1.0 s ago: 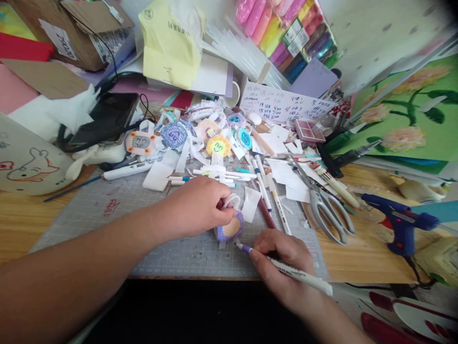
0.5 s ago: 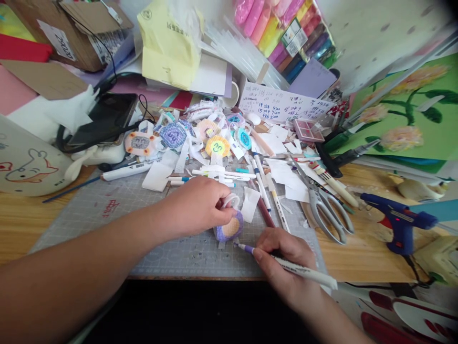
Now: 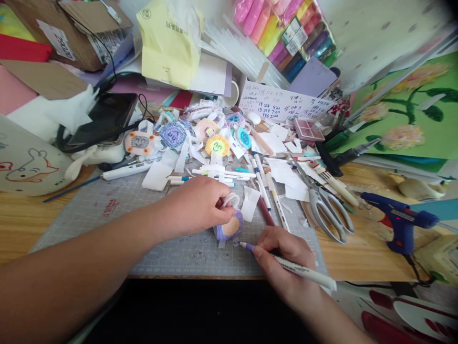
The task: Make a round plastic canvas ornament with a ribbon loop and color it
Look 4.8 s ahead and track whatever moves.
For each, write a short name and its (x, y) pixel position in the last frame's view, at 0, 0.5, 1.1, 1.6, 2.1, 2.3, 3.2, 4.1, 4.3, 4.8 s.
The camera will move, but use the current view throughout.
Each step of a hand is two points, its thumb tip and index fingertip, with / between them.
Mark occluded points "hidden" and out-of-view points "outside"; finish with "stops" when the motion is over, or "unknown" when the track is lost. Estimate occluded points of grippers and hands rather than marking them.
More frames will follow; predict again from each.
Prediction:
right hand: (259, 248)/(268, 264) (254, 246)/(265, 263) (253, 250)/(264, 267) (254, 248)/(265, 267) (257, 246)/(267, 264) (257, 245)/(267, 263) (250, 253)/(260, 267) stops

